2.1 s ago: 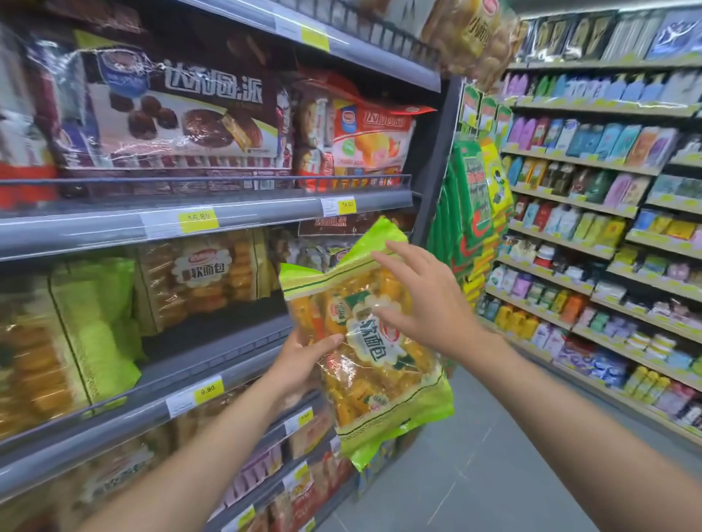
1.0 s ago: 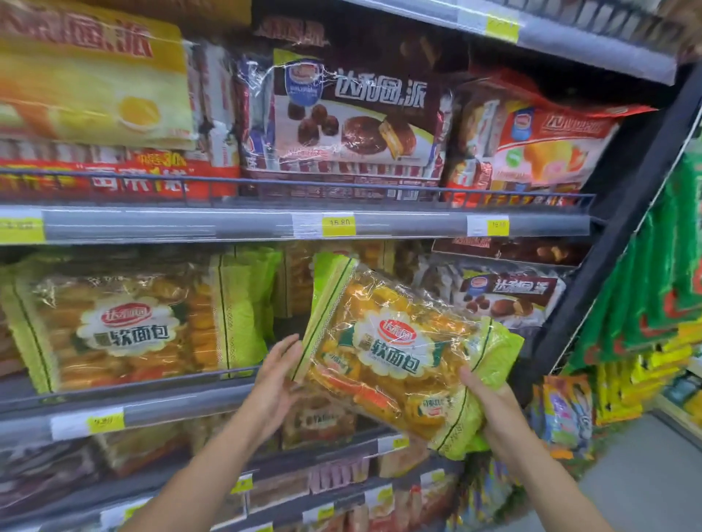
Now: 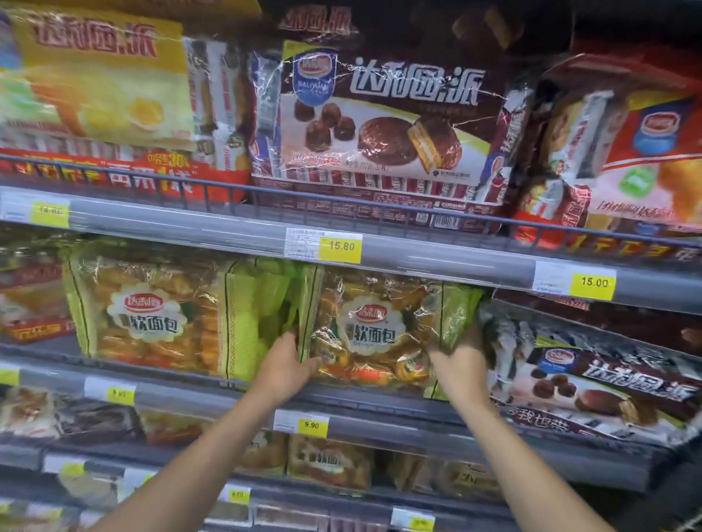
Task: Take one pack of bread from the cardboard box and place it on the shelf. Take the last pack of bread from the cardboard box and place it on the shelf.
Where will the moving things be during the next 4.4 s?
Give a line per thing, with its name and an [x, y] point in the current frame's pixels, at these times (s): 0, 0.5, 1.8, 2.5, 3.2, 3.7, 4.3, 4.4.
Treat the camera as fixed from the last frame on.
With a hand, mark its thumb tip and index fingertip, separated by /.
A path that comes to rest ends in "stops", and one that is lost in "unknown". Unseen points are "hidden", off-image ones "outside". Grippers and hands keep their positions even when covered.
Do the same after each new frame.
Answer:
green-edged soft bread pack: [375, 329] [377, 329] [378, 320] [395, 308] stops
left hand: [324, 357]/[299, 336] [323, 367]/[331, 378] [324, 363]/[332, 354] [341, 450]/[354, 409] outside outside outside outside
right hand: [428, 339]/[466, 322] [404, 371]/[418, 392] [398, 374]/[397, 369] [428, 502]/[466, 453] outside outside outside outside

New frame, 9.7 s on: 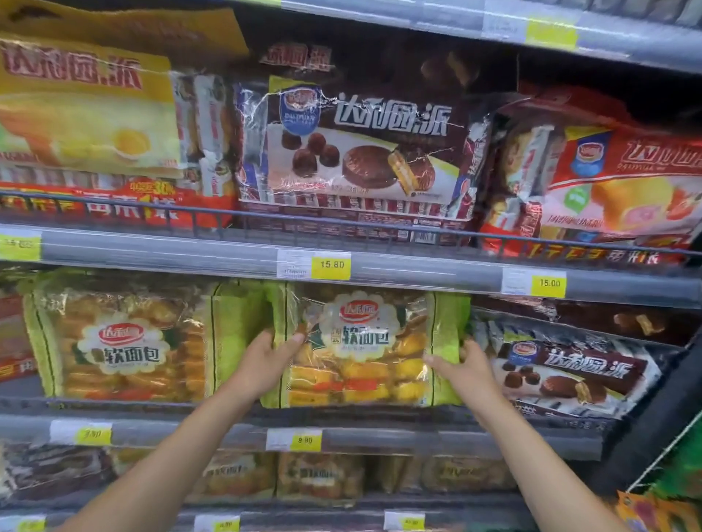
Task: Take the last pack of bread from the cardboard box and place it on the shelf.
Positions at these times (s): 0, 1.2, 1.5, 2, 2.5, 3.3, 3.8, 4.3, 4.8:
green-edged soft bread pack: [132, 340] [132, 340] [132, 340] [132, 340] [132, 340] [131, 339] [149, 338] [148, 333] [152, 331]
left hand: [304, 325]/[270, 329] [313, 384]/[306, 395] [311, 366]/[308, 383] [304, 397]/[309, 391] [173, 401]/[172, 368] [69, 354]/[58, 348] [86, 352]/[82, 338] [131, 383]/[112, 318] [135, 373]/[116, 308]
right hand: [421, 349]/[457, 332] [393, 404]/[394, 401] [389, 397]/[395, 395] [385, 411]/[383, 402] [314, 430]/[312, 405] [202, 366]/[257, 337] [226, 350]/[270, 331] [179, 393]/[184, 336] [182, 379]/[186, 324]

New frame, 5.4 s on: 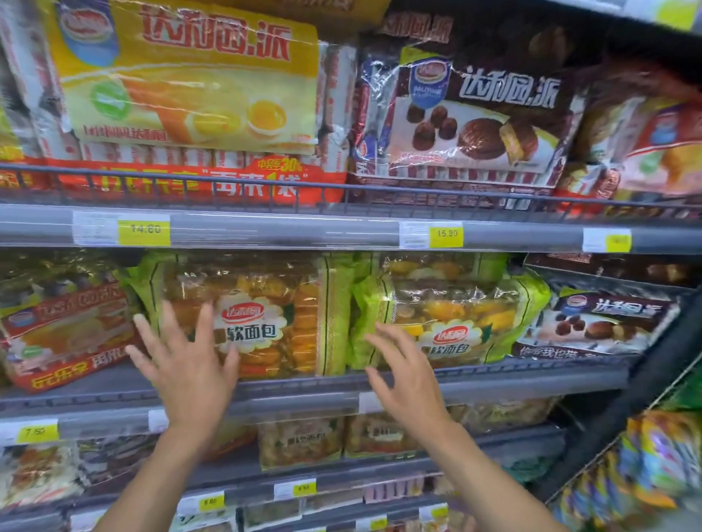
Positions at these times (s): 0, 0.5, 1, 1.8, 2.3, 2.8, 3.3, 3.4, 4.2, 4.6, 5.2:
green-edged soft bread pack: [450, 322] [442, 310] [443, 309] [439, 308] [435, 308] [434, 309] [432, 311] [433, 310] stops
left hand: [232, 351]/[203, 310] [395, 350]/[361, 310] [406, 317]/[357, 318] [425, 346]/[413, 284] [425, 348]/[413, 286] [405, 347]/[410, 293] [272, 342]/[183, 338] [259, 344]/[157, 345] [247, 377]/[182, 329] [229, 419]/[181, 354] [263, 448]/[241, 379]
right hand: [368, 365]/[366, 333] [445, 345]/[449, 304] [471, 326]/[497, 307] [451, 353]/[458, 297] [454, 356]/[456, 304] [462, 357]/[469, 299] [472, 340]/[507, 323] [470, 339]/[507, 326] [470, 337]/[510, 308] [425, 372]/[456, 318] [406, 421]/[420, 359]

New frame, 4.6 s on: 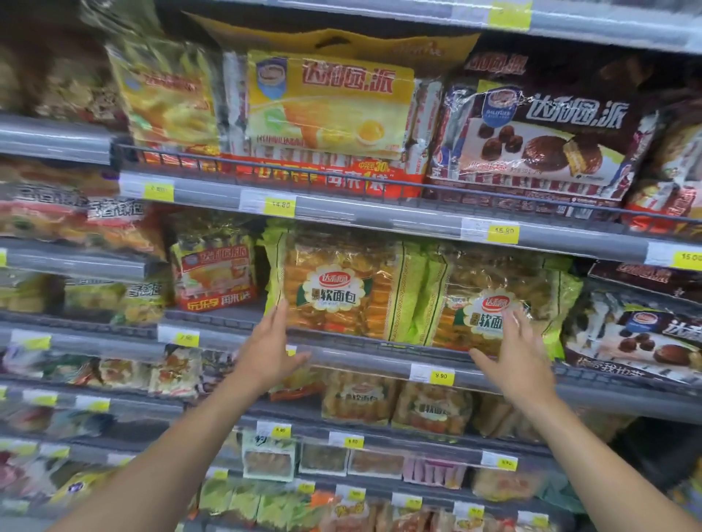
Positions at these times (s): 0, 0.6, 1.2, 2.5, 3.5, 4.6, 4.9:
small gold-topped bread bag: [359, 397] [359, 397] [359, 397] [364, 400] [362, 402] [363, 415] [363, 415]
left hand: [312, 350]/[285, 298] [334, 375]/[325, 321] [340, 405]/[339, 385] [360, 400]/[348, 375] [358, 407]/[352, 377] [422, 421]/[438, 399] [423, 416]/[440, 394]
right hand: [470, 348]/[506, 308] [448, 382]/[467, 335] [409, 395]/[420, 371] [430, 419]/[475, 407] [367, 413]/[364, 389] [425, 422]/[452, 400] [428, 417]/[453, 396]

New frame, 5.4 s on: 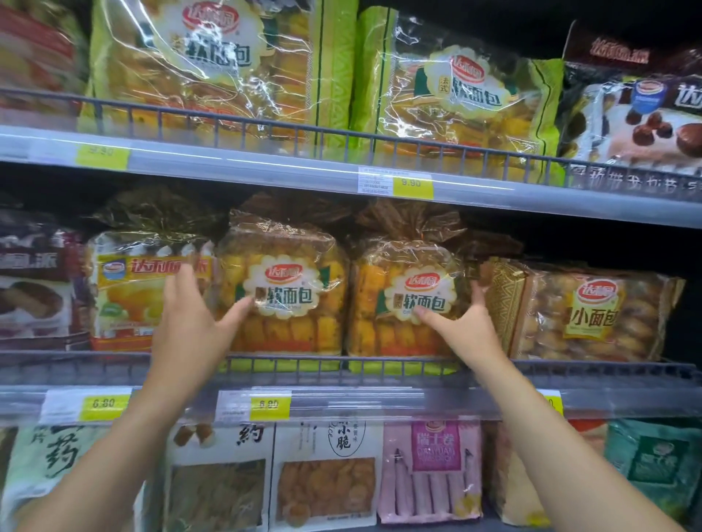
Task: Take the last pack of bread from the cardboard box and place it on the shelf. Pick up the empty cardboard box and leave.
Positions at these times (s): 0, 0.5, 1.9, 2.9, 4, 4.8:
small gold-topped bread bag: [285, 294] [282, 296] [284, 264] [264, 101] hidden hidden
small gold-topped bread bag: [408, 302] [400, 302] [403, 266] [438, 111] hidden hidden
left hand: [252, 298]/[198, 266] [280, 307]/[257, 284] [294, 335]/[296, 259] unknown
right hand: [414, 306]/[468, 277] [401, 302]/[440, 281] [383, 332]/[395, 284] unknown

